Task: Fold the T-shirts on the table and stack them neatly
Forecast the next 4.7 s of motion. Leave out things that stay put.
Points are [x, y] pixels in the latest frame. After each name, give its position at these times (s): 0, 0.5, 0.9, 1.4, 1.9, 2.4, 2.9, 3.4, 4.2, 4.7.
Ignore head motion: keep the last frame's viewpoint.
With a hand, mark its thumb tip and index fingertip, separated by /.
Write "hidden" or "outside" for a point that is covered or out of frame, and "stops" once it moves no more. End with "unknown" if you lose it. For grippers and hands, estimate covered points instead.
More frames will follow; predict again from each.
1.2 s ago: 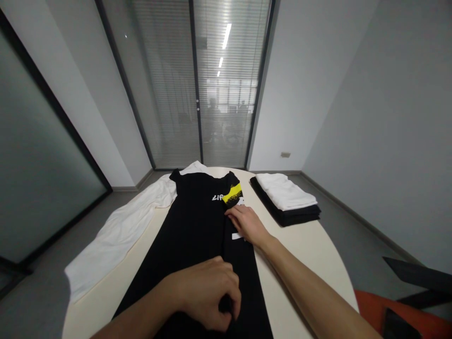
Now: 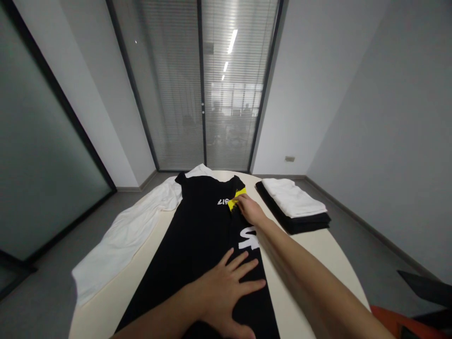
black T-shirt with yellow and white print: [210, 241] [210, 239] [210, 241] [214, 244] [228, 252] [226, 254] [221, 248] [220, 246] [222, 252] [224, 246]
left hand: outside/[268, 284] [253, 333]/[268, 282] outside/[282, 326] outside unknown
right hand: [238, 203]/[232, 201] [232, 199]/[231, 199] [245, 203]/[245, 199] [250, 206]/[245, 203] [263, 213]/[257, 211] [242, 203]/[241, 201] [231, 208]/[231, 206] [231, 209]/[231, 206] [203, 245]/[199, 230] [189, 309]/[189, 303]

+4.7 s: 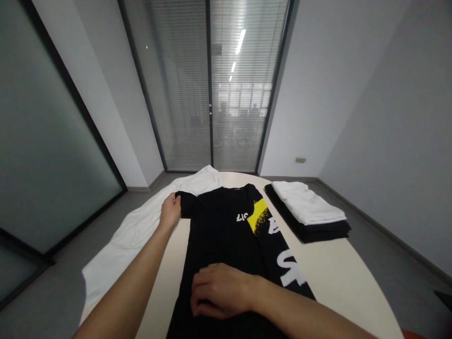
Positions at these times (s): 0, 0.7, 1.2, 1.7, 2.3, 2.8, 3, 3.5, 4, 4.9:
left hand: [181, 197]/[182, 199] [188, 194]/[188, 193] [201, 203]/[203, 205] [189, 228]/[196, 223] [186, 229]/[191, 224] [187, 229]/[190, 225] [185, 229]/[189, 225] [185, 230]/[190, 225] [190, 226]/[191, 225] [193, 222]/[192, 224]
right hand: [195, 320]/[195, 312] outside/[172, 319] [195, 313]/[190, 296] [215, 218]/[213, 215] [202, 191]/[205, 194] [204, 193]/[206, 189] [205, 191]/[205, 183] [213, 199]/[214, 193] [202, 232]/[200, 221] [203, 230]/[199, 217]

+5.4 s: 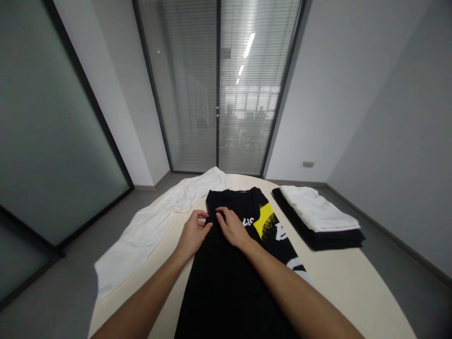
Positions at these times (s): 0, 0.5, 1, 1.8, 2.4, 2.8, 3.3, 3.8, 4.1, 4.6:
left hand: [211, 223]/[206, 216] [224, 236]/[220, 233] [219, 242]/[220, 239] [201, 223]/[197, 217] [206, 233]/[210, 218] [198, 228]/[205, 217] [204, 221]/[202, 220] [204, 222]/[202, 224] stops
right hand: [217, 215]/[215, 210] [219, 213]/[221, 207] [222, 221]/[221, 208] [224, 216]/[223, 208] [239, 206]/[232, 206] [237, 213]/[229, 212] [215, 224]/[214, 219] [212, 231]/[210, 225] [214, 217]/[213, 213] [213, 195]/[216, 195]

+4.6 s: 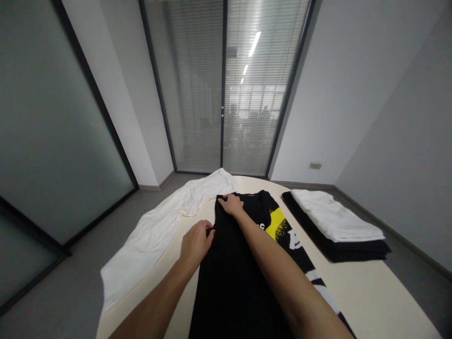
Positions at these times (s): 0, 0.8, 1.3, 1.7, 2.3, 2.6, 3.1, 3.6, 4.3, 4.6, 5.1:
black T-shirt with yellow and white print: [246, 262] [246, 263] [249, 263] [259, 264] [276, 267] [278, 270] [281, 276] stops
left hand: [211, 231]/[211, 229] [211, 230]/[212, 224] [226, 231]/[216, 228] [239, 239]/[234, 235] [268, 266]/[269, 255] [261, 256]/[264, 248] [264, 295]/[259, 278] outside/[292, 331] outside outside outside
right hand: [220, 199]/[224, 198] [213, 208]/[214, 201] [213, 216]/[220, 206] [228, 207]/[229, 197] [259, 210]/[256, 205] [265, 231]/[262, 225] [262, 238]/[259, 232] [263, 238]/[261, 235] [263, 238]/[260, 235] [263, 238]/[261, 235] [265, 234]/[263, 231]

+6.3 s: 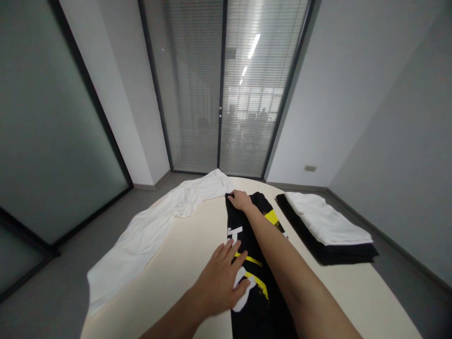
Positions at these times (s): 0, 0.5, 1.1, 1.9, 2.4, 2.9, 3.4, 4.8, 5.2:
black T-shirt with yellow and white print: [259, 259] [259, 256] [260, 253] [264, 255] [265, 267] [268, 274] [268, 278] [269, 274] [268, 273]
left hand: [250, 283]/[248, 254] [250, 284]/[249, 254] [248, 278]/[248, 253] [248, 287]/[253, 258] [252, 293]/[257, 264] [269, 318]/[278, 323] outside/[282, 338] outside outside
right hand: [229, 197]/[231, 195] [231, 194]/[234, 194] [237, 190]/[236, 186] [255, 192]/[255, 190] [262, 231]/[259, 220] [272, 248]/[260, 241] [275, 252]/[267, 253] [267, 246]/[260, 247] [267, 242]/[257, 232]

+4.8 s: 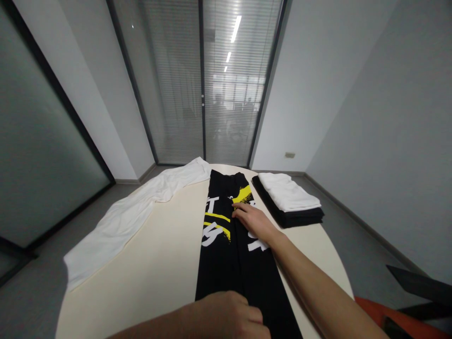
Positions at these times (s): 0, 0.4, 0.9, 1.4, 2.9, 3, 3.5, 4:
left hand: outside outside outside [241, 302]/[248, 283] outside/[251, 326] [249, 338]/[251, 330] [253, 327]/[252, 325] [246, 264]/[247, 266]
right hand: [237, 217]/[232, 219] [238, 214]/[230, 207] [229, 218]/[229, 203] [236, 217]/[233, 205] [239, 218]/[236, 208] [239, 218]/[236, 208] [238, 219]/[236, 208] [240, 224]/[235, 224]

